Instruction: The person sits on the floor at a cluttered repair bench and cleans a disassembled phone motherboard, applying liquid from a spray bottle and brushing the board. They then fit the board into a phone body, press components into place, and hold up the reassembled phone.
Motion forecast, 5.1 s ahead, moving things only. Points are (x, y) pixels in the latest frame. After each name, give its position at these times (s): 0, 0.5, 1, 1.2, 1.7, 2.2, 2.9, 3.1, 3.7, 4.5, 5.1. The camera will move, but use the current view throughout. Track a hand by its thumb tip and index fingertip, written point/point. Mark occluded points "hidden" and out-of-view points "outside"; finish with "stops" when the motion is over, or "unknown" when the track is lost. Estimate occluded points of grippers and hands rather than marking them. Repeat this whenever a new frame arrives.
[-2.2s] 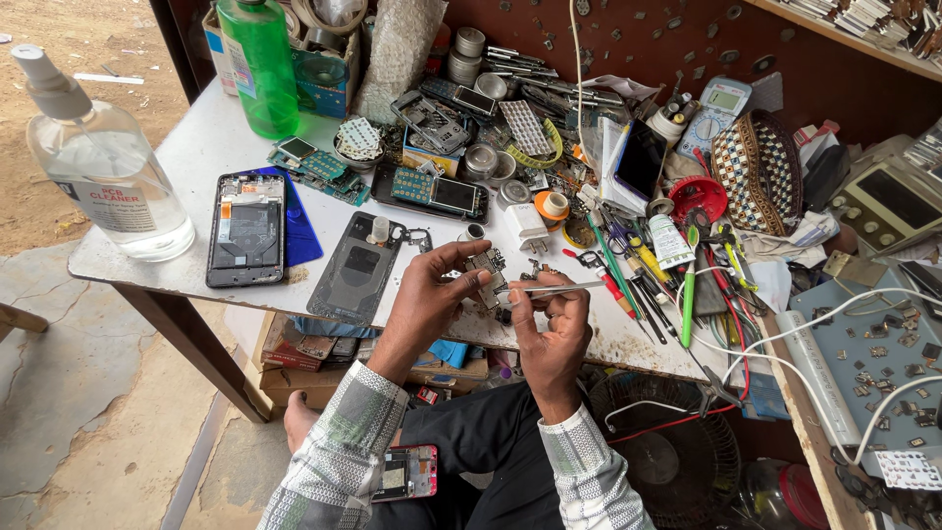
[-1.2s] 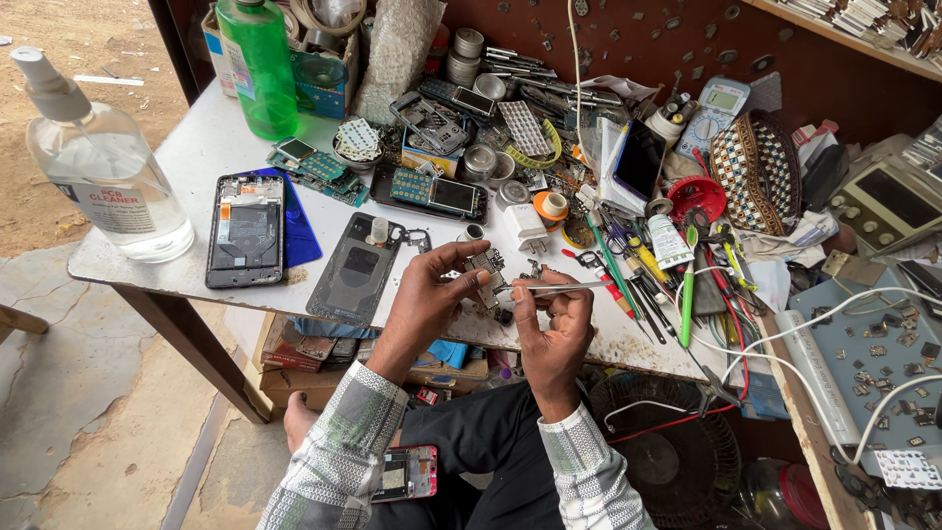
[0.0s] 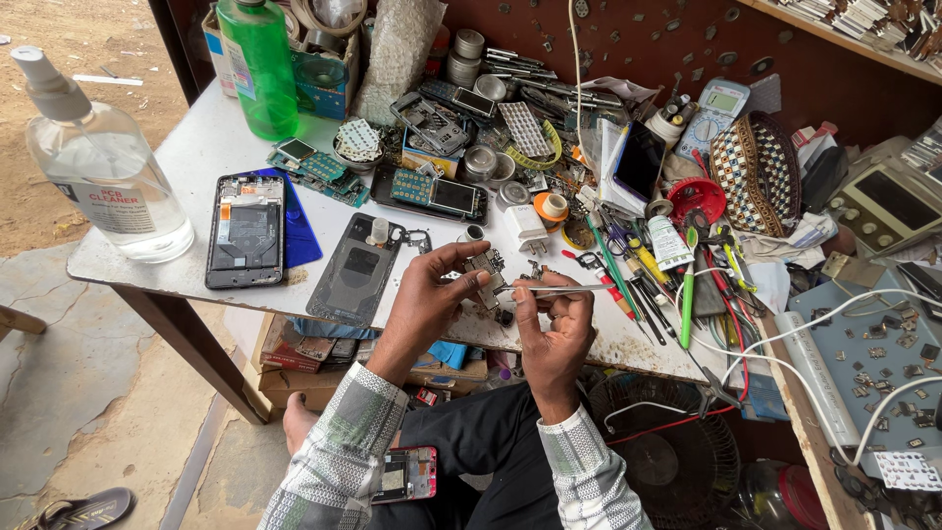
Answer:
phone motherboard: (487, 277) (479, 273) (471, 281) (467, 271) (479, 267) (479, 290) (487, 301) (488, 306) (485, 308) (468, 297) (481, 284)
green and white toothbrush: (689, 287) (689, 287) (689, 287) (693, 291) (606, 301) (547, 322) (554, 321) (549, 323) (575, 299) (533, 306) (520, 279)
metal tweezers: (559, 289) (642, 294) (662, 329) stops
left hand: (488, 278)/(487, 246) (481, 272)/(479, 239) (472, 279)/(461, 253) (467, 277)/(448, 255) (480, 274)/(467, 247) (488, 298)/(473, 279) (489, 309)/(476, 290) (488, 312)/(475, 292) (485, 324)/(484, 291) (473, 319)/(470, 282) (483, 298)/(472, 279)
right hand: (525, 294)/(546, 278) (635, 297)/(637, 276) (679, 298)/(688, 294) (678, 280)/(709, 268) (578, 313)/(582, 286) (528, 323)/(525, 320) (537, 326)/(531, 328) (537, 323)/(533, 320) (553, 306)/(561, 292) (541, 304)/(543, 293) (513, 237)/(513, 230)

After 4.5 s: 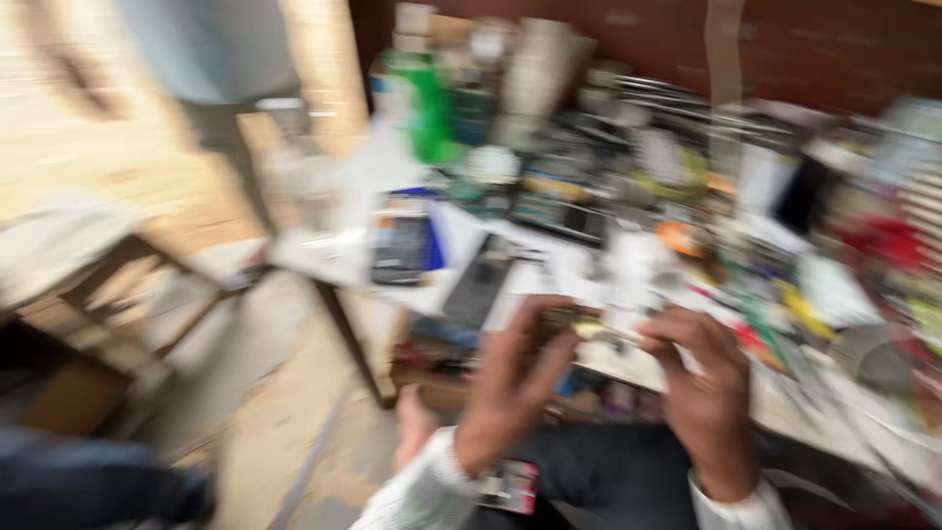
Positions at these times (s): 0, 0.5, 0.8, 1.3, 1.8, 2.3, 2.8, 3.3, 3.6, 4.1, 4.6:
phone motherboard: (571, 322) (586, 311) (574, 313) (569, 316) (588, 323) (590, 328) (588, 330) (598, 331) (609, 345) (580, 379) (597, 399)
green and white toothbrush: (633, 339) (640, 302) (653, 324) (623, 354) (633, 361) (657, 346) (664, 348) (667, 345) (636, 364) (893, 292) (801, 312)
left hand: (574, 344)/(575, 307) (587, 325)/(577, 305) (572, 332)/(566, 302) (577, 338)/(560, 318) (592, 343)/(573, 322) (586, 344)/(590, 313) (585, 343)/(590, 313) (594, 342)/(593, 311) (602, 359)/(605, 322) (582, 387)/(578, 353) (590, 403)/(590, 370)
right hand: (650, 340)/(653, 329) (629, 268)/(630, 261) (659, 315)/(662, 314) (624, 354)/(629, 351) (632, 360)/(634, 356) (666, 344)/(676, 335) (667, 340)/(675, 328) (673, 339)/(682, 329) (659, 358)/(668, 348) (903, 301)/(923, 267) (793, 318)/(811, 298)

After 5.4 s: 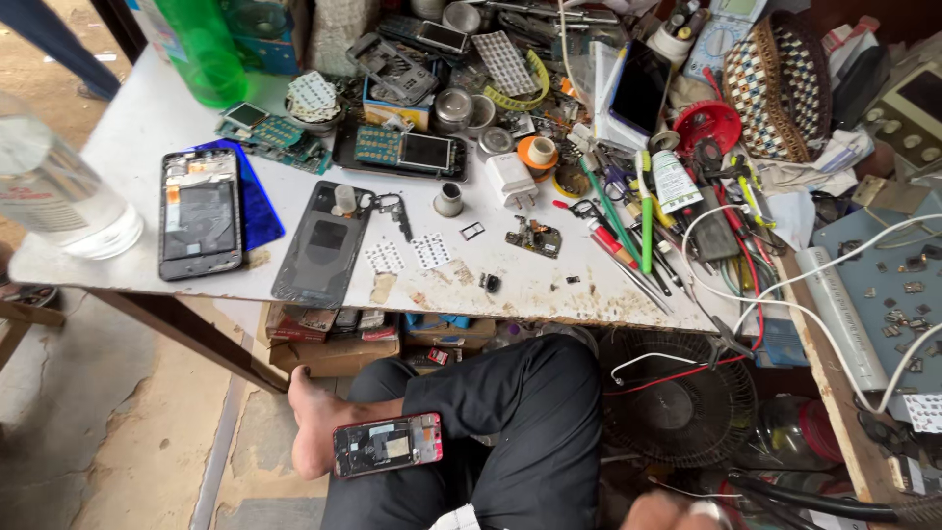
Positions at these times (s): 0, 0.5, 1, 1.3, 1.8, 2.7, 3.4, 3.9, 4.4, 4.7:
phone motherboard: (499, 386) (517, 417) (497, 374) (498, 374) (503, 380) (537, 386) (512, 338) (490, 311) (497, 316) (501, 321)
green and white toothbrush: (646, 212) (646, 212) (646, 212) (646, 212) (646, 212) (646, 212) (646, 210) (578, 327) (574, 324) (546, 328)
left hand: outside/(509, 473) (520, 434)/(521, 385) (495, 378)/(481, 351) (497, 380)/(487, 355) (497, 392)/(503, 371) (525, 394)/(512, 347) (506, 341)/(495, 318) (493, 328)/(479, 287) (502, 348)/(490, 297) (498, 350)/(487, 297)

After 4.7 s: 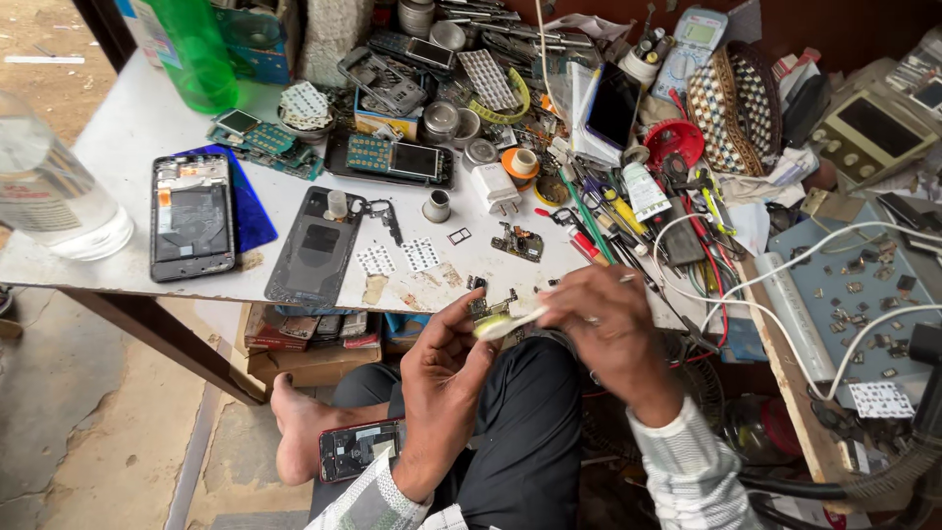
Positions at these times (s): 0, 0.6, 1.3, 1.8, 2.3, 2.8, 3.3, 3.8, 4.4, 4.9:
phone motherboard: (493, 315) (491, 310) (434, 303) (448, 311) (447, 307) (480, 296) (483, 293) (466, 291) (477, 292) (498, 298)
green and white toothbrush: (539, 312) (560, 302) (635, 209) (614, 227) stops
tiny black phone component: (553, 283) (553, 283) (553, 283) (551, 280) (555, 265) (565, 263) (568, 264) (582, 288) (599, 315) (515, 305)
left hand: (490, 342)/(479, 293) (491, 338)/(476, 293) (433, 320)/(406, 276) (447, 321)/(425, 277) (450, 319)/(428, 274) (481, 306)/(461, 261) (482, 301)/(462, 255) (472, 307)/(452, 263) (482, 305)/(465, 260) (498, 306)/(491, 259)
right hand: (557, 308)/(555, 301) (552, 307)/(553, 298) (644, 229)/(649, 205) (557, 288)/(551, 270) (559, 269)/(556, 260) (576, 268)/(562, 260) (587, 272)/(574, 269) (610, 381)/(602, 381) (607, 321)/(598, 313) (535, 311)/(533, 299)

